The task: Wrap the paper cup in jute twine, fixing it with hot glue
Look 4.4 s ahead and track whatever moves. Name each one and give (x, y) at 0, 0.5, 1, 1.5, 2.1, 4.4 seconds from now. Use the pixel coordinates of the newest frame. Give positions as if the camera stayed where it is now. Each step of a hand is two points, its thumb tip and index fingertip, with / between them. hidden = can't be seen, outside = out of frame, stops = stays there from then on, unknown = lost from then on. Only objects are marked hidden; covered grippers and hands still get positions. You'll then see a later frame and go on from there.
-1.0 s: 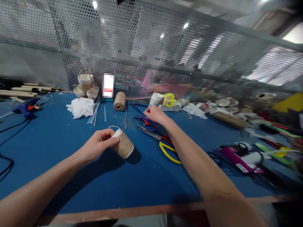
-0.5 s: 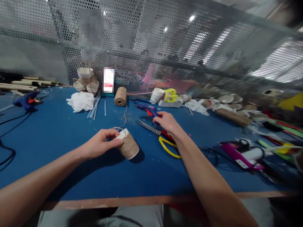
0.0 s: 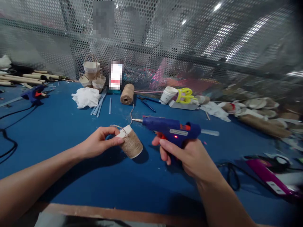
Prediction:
blue hot glue gun: (171, 131) (161, 147) (160, 148) (160, 150) (162, 146) (163, 146)
right hand: (158, 139)/(154, 142) (166, 154)/(144, 154) (160, 157)/(143, 155) (160, 156)/(142, 156) (166, 157)/(145, 153) (164, 155)/(148, 150)

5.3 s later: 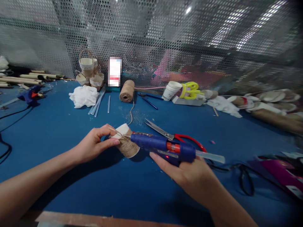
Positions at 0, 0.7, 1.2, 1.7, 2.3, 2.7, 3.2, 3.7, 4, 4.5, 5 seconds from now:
twine-wrapped paper cup: (127, 141) (127, 143) (128, 143) (128, 145) (128, 145) (128, 145) (129, 144) (127, 142) (126, 140) (126, 145) (127, 153)
blue hot glue gun: (164, 147) (166, 141) (168, 141) (169, 141) (169, 141) (168, 141) (169, 126) (166, 116) (165, 113) (166, 119) (166, 119)
jute twine strand: (131, 114) (131, 114) (131, 114) (131, 114) (131, 114) (131, 114) (131, 114) (131, 114) (131, 114) (126, 110) (125, 118)
right hand: (165, 156)/(146, 151) (169, 152)/(150, 147) unknown

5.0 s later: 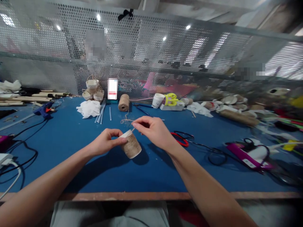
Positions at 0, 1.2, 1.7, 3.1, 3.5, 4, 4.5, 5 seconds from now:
twine-wrapped paper cup: (131, 144) (135, 150) (134, 154) (133, 138) (127, 139) (133, 135) (132, 139) (130, 144)
jute twine strand: (127, 120) (133, 121) (132, 122) (132, 119) (128, 123) (131, 119) (132, 120) (127, 127)
left hand: (127, 139)/(122, 144) (126, 145)/(123, 151) (124, 145)/(123, 150) (130, 138)/(126, 129) (137, 147)/(136, 140) (138, 155)/(136, 143) (125, 150)/(126, 154) (119, 130)/(119, 132)
right hand: (133, 124)/(131, 126) (138, 132)/(138, 132) (135, 135)/(133, 136) (140, 128)/(139, 130) (136, 131)/(135, 133) (140, 125)/(140, 128) (140, 128)/(139, 130) (135, 134)/(134, 136)

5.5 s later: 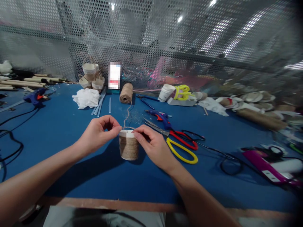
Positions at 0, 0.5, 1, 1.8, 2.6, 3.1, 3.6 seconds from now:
twine-wrapped paper cup: (128, 145) (130, 145) (130, 145) (130, 149) (132, 150) (129, 144) (125, 134)
blue hot glue gun: (161, 117) (161, 117) (161, 117) (161, 117) (160, 117) (173, 108) (161, 135)
jute twine strand: (126, 125) (129, 122) (127, 123) (127, 124) (124, 115) stops
left hand: (121, 128)/(117, 130) (128, 125)/(129, 128) (126, 128)/(122, 130) (128, 141)/(127, 142) (129, 144)/(124, 143) (125, 140)/(120, 139) (121, 131)/(118, 133)
right hand: (134, 132)/(132, 136) (135, 131)/(133, 134) (135, 132)/(133, 135) (133, 135)/(131, 136) (161, 117)/(162, 117) (158, 115)/(160, 117) (150, 139)/(150, 144)

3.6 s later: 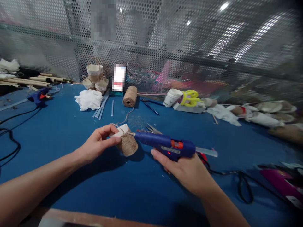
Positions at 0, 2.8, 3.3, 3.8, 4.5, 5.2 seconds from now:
twine-wrapped paper cup: (126, 141) (128, 144) (129, 145) stops
blue hot glue gun: (166, 146) hidden (172, 147) (173, 143) (174, 142) (172, 145)
left hand: (122, 138)/(118, 139) (122, 143)/(119, 144) (122, 143)/(118, 145) (121, 144)/(119, 146) (120, 145)/(118, 148) (123, 144)/(118, 147)

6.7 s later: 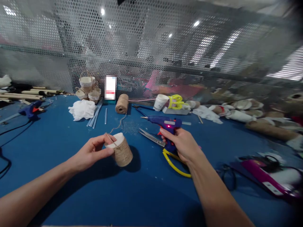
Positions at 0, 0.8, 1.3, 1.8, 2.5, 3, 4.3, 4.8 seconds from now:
twine-wrapped paper cup: (121, 150) (121, 154) (119, 157) (123, 161) (124, 166) (124, 169) (119, 168) (119, 168)
blue hot glue gun: (166, 125) (160, 128) (156, 130) stops
jute twine strand: (118, 125) (118, 125) (121, 126) (138, 128) (138, 129) (135, 129) (131, 133) (132, 134)
left hand: (113, 149)/(110, 151) (116, 152)/(111, 153) (117, 154)/(113, 154) (116, 155)/(113, 154) (113, 158)/(111, 157) (110, 159)/(109, 159) (121, 166)/(118, 163) (121, 165)/(116, 163)
right hand: (159, 128)/(161, 132) (145, 125)/(147, 126) (125, 135)/(125, 138) (134, 139)/(134, 140) (134, 144)/(134, 145) (131, 148)/(136, 149) (129, 157)/(133, 159) (129, 157)/(134, 159)

